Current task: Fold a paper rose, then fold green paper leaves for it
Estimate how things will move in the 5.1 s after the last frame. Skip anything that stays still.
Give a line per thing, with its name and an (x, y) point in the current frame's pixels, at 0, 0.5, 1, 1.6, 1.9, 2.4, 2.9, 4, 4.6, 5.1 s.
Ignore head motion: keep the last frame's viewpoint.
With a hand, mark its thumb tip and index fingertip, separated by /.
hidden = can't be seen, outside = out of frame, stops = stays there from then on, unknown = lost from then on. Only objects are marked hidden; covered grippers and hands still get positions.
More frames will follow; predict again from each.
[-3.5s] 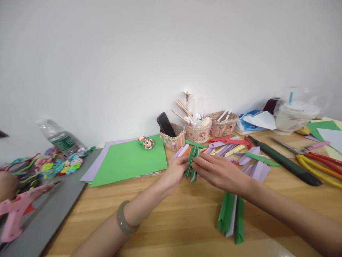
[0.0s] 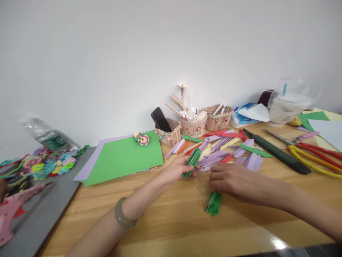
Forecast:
stack of folded green paper leaves: (193, 161) (193, 161) (192, 162) (195, 164) (201, 166) stops
folded green and white paper leaves: (214, 201) (219, 198) (214, 200) (212, 184) (207, 175) (203, 172) (203, 177) (209, 175) (204, 179) (202, 185)
left hand: (197, 168)/(199, 164) (197, 169)/(199, 163) (197, 169)/(198, 164) (201, 173)/(202, 168) (208, 176)/(213, 168) (209, 176)/(210, 167) (208, 177)/(211, 171) (206, 171)/(207, 164) (203, 172)/(209, 168) (202, 174)/(207, 171)
right hand: (214, 185)/(219, 196) (222, 182)/(228, 196) (211, 184)/(214, 192) (224, 184)/(220, 186) (221, 183)/(210, 177) (223, 175)/(208, 171) (223, 183)/(212, 173) (233, 175)/(217, 172) (230, 186)/(211, 178) (230, 188)/(210, 181)

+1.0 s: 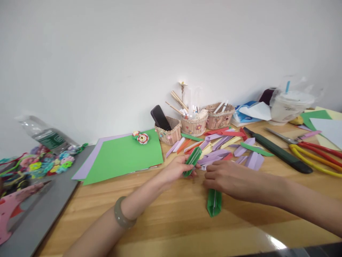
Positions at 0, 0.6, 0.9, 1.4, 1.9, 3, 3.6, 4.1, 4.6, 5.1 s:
stack of folded green paper leaves: (192, 161) (195, 163) (201, 165) (201, 165) (203, 166) (201, 164) (201, 163) (201, 165) stops
folded green and white paper leaves: (214, 200) (213, 184) (208, 174) (204, 171) (204, 177) (210, 175) (205, 178) (203, 185) (205, 167) (204, 186)
left hand: (197, 168)/(199, 163) (201, 172)/(203, 167) (209, 175)/(213, 167) (210, 176)/(211, 166) (209, 176)/(212, 170) (207, 170)/(208, 163) (204, 171)/(210, 167) (203, 174)/(207, 170) (202, 173)/(209, 164) (203, 173)/(210, 168)
right hand: (212, 184)/(214, 192) (226, 184)/(221, 185) (223, 183)/(210, 177) (224, 175)/(209, 170) (224, 182)/(213, 173) (234, 174)/(218, 171) (232, 185)/(211, 177) (232, 188)/(211, 180) (220, 170)/(210, 168) (221, 183)/(211, 180)

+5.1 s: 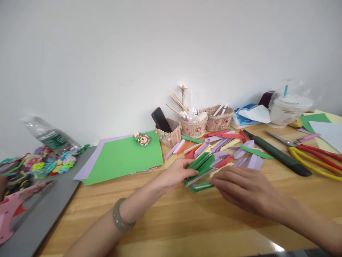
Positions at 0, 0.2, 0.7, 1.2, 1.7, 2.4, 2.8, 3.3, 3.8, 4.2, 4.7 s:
folded green and white paper leaves: (203, 187) (203, 195) (213, 201) stops
left hand: (202, 175)/(210, 169) (202, 174)/(208, 170) (203, 175)/(209, 166) (201, 174)/(207, 168) (203, 173)/(208, 167) (205, 172)/(212, 169) (207, 174)/(214, 172) (203, 170)/(209, 167) (201, 158)/(210, 173) (211, 173)/(207, 175) (203, 160)/(204, 175)
right hand: (219, 184)/(210, 181) (220, 192)/(210, 192) (212, 173)/(204, 173) (223, 175)/(210, 174) (218, 172)/(208, 171) (213, 167)/(217, 163) (212, 165)/(220, 164) (216, 169)/(223, 169) (212, 167)/(220, 167) (213, 170)/(220, 170) (212, 164)/(217, 168)

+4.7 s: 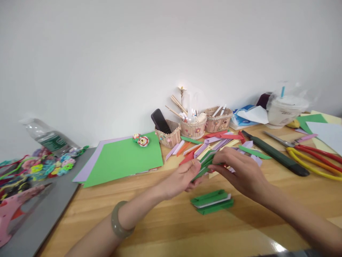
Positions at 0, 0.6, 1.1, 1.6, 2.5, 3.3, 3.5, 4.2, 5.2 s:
stack of folded green paper leaves: (204, 164) (207, 163) (202, 174) (203, 166) (193, 163) (199, 166) (200, 165) (191, 159) (184, 157)
folded green and white paper leaves: (212, 202) (212, 202) (212, 202) (212, 202) (203, 197) (197, 177) (201, 175) (199, 164) (189, 169)
left hand: (202, 161)/(204, 176) (207, 164)/(210, 179) (211, 167)/(213, 178) (204, 169)/(204, 178) (199, 163)/(200, 171) (205, 167)/(205, 175) (208, 170)/(205, 174) (193, 153)/(194, 164) (188, 152)/(189, 150)
right hand: (211, 165)/(217, 169) (209, 167)/(211, 159) (205, 163)/(205, 170) (215, 180)/(212, 160) (215, 192)/(210, 196) (224, 179)/(210, 175) (226, 180)/(211, 177) (217, 167)/(210, 166) (190, 161)/(192, 164)

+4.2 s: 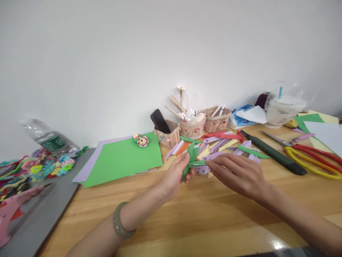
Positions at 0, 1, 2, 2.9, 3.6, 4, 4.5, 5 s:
stack of folded green paper leaves: (190, 158) (183, 156) (188, 153) (208, 180) (209, 182) (209, 183) (205, 182) (205, 182)
folded green and white paper leaves: (198, 163) (187, 168) hidden hidden hidden hidden hidden hidden
left hand: (192, 153)/(193, 164) (187, 152)/(188, 150) (196, 159)/(199, 152) (204, 184)/(207, 178) (200, 185)/(206, 175) (203, 183)/(208, 176) (199, 186)/(194, 171) (197, 185)/(194, 171)
right hand: (215, 166)/(208, 166) (189, 161)/(191, 164) (194, 164)/(191, 167) (221, 185)/(209, 178) (223, 187)/(207, 175) (225, 189)/(209, 174) (226, 187)/(213, 178) (226, 191)/(211, 174)

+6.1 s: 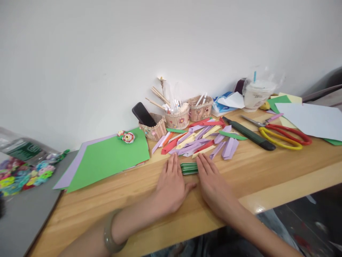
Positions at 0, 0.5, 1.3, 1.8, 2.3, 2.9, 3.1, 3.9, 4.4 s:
left hand: (195, 182)/(179, 159) (197, 182)/(180, 158) (193, 181)/(181, 158) (193, 182)/(181, 159) (187, 179)/(180, 160) (187, 172)/(189, 170) (187, 173)/(187, 170) (187, 174)/(191, 159) (187, 175)/(191, 159)
right hand: (203, 175)/(195, 158) (202, 175)/(193, 160) (205, 177)/(194, 160) (201, 174)/(194, 159) (208, 173)/(194, 163) (201, 171)/(193, 162) (206, 173)/(203, 160) (207, 172)/(209, 169) (206, 176)/(207, 176)

